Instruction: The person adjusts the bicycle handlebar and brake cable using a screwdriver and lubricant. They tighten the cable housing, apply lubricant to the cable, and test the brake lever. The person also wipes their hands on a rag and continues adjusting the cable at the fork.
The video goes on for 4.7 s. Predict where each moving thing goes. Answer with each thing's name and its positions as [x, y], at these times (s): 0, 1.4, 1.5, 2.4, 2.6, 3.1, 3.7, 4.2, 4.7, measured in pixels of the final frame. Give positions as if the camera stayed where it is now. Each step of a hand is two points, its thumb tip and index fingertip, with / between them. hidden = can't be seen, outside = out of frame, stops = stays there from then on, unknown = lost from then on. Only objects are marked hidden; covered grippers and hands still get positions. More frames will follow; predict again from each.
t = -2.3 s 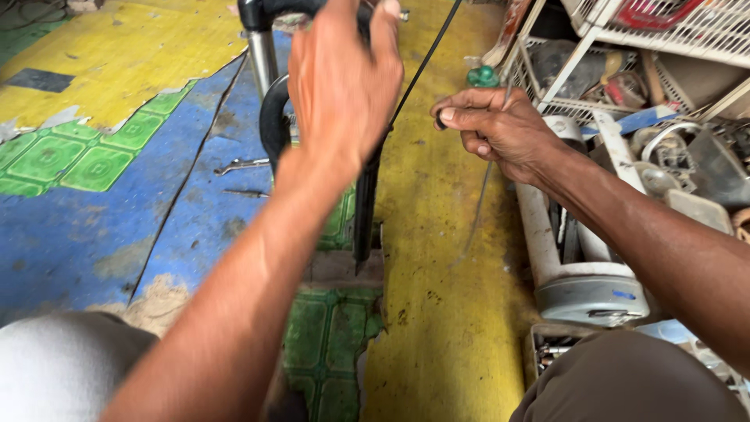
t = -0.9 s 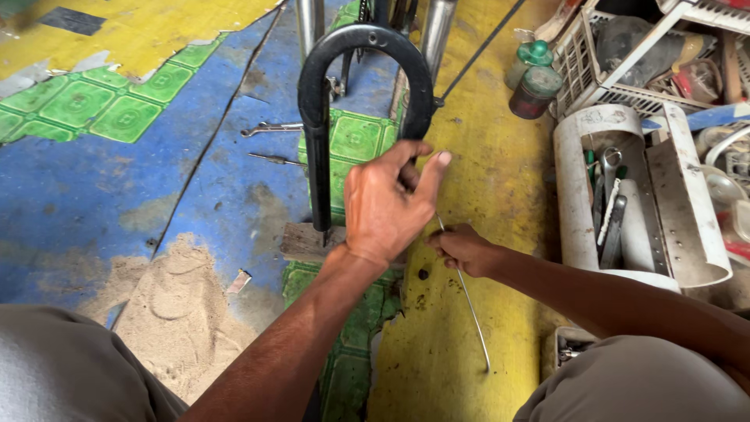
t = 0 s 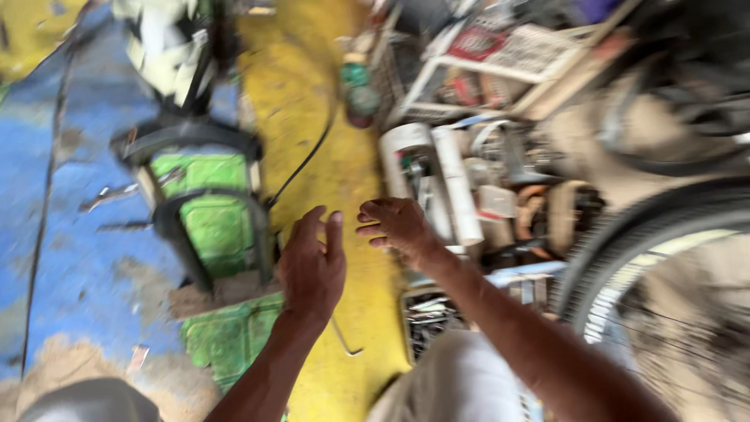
oil squeeze bottle with red nozzle: hidden outside outside hidden hidden outside [405, 152] [346, 73] [346, 56]
left hand: [338, 219]/[324, 211] outside outside unknown
right hand: [363, 205]/[359, 211] outside outside unknown

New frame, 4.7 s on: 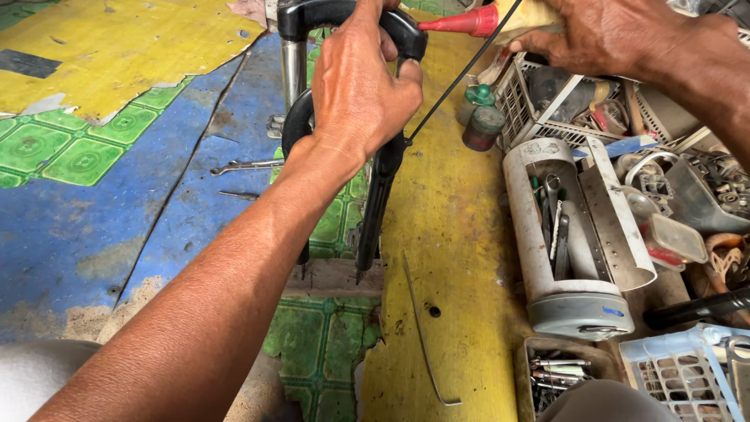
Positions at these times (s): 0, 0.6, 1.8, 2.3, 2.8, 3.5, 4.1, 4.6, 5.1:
oil squeeze bottle with red nozzle: [513, 16] [514, 4] [511, 9] [513, 6] [548, 75] outside hidden hidden hidden
left hand: [408, 67]/[393, 3] [406, 67]/[395, 1] [405, 67]/outside [404, 66]/[395, 1] [457, 49]/[442, 10] outside unknown
right hand: [518, 56]/[530, 6] [533, 37]/outside [535, 40]/[551, 1] [536, 30]/outside [533, 95]/[538, 63] outside unknown

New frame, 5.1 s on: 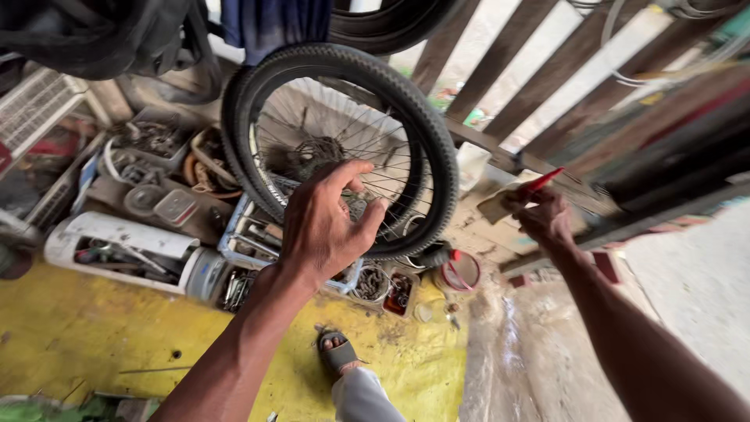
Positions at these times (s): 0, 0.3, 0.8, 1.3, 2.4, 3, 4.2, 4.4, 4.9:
oil squeeze bottle with red nozzle: [507, 200] [496, 160] [470, 165] hidden hidden hidden hidden hidden hidden
small round black cap: [176, 354] [176, 354] [176, 354] [176, 354] [176, 354] [176, 354] hidden hidden outside
left hand: [383, 205]/[367, 165] [367, 164]/[347, 129] [338, 146]/[318, 117] [332, 124]/[302, 98] outside outside outside outside outside
right hand: [501, 204]/[512, 197] [487, 157]/[493, 151] [474, 164]/[470, 153] [458, 109]/[455, 103] outside [42, 397]/[42, 396] outside outside outside

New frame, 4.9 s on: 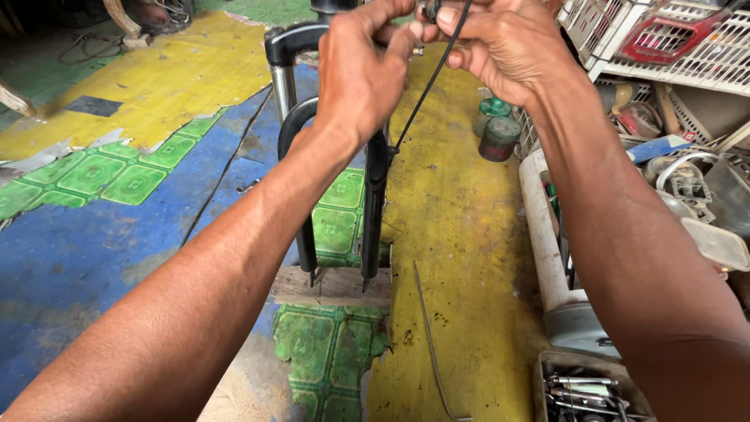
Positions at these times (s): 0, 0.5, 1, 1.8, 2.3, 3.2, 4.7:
small round black cap: [429, 12] [414, 21] [407, 19] [411, 22] [409, 20] hidden hidden
left hand: [413, 26]/[410, 7] [414, 15]/[412, 14] [395, 13]/[408, 23] [393, 12]/[406, 37] [379, 33]/[387, 57] [392, 0]/[382, 42] [387, 0]/[381, 42]
right hand: [437, 12]/[434, 8] [422, 14]/[417, 10] [421, 25]/[412, 4] [420, 15]/[416, 17] [412, 15]/[418, 14] [379, 33]/[389, 23] [393, 14]/[381, 43]

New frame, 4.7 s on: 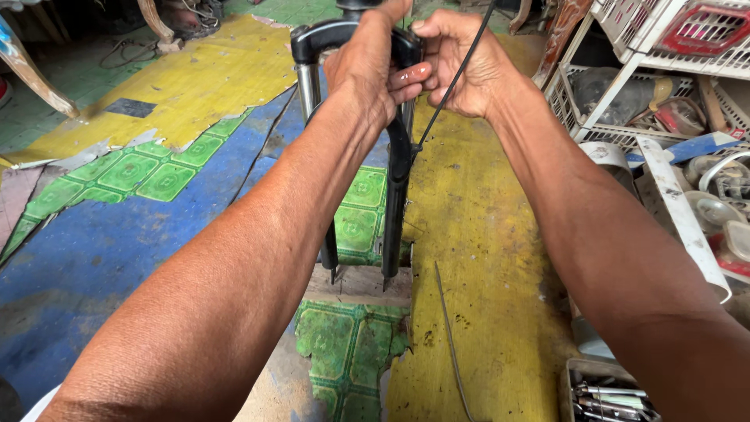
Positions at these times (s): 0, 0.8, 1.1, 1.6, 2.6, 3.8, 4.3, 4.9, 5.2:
left hand: [405, 2]/[400, 43] outside/[404, 38] outside/[407, 36] [368, 55]/[379, 83] [392, 127]/[378, 125] [384, 171]/[377, 197] [235, 91]/[256, 151] unknown
right hand: [411, 16]/[398, 44] [423, 4]/[403, 42] outside/[396, 29] [425, 203]/[420, 214] [418, 139]/[405, 127] [436, 264]/[450, 276] [365, 275]/[378, 295] outside outside

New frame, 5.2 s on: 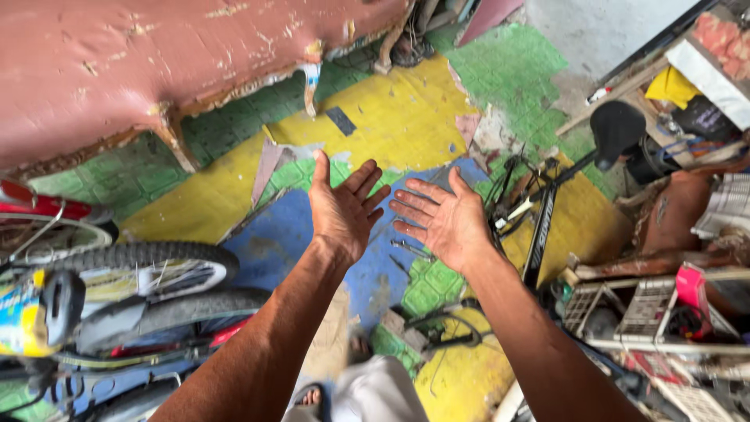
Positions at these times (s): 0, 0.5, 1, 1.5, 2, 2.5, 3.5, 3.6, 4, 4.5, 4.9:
left hand: [316, 156]/[374, 164] [294, 38]/[356, 52] outside outside outside outside outside outside outside outside outside
right hand: [456, 169]/[408, 184] [488, 61]/[428, 71] outside outside outside outside/[306, 7] outside outside outside outside outside

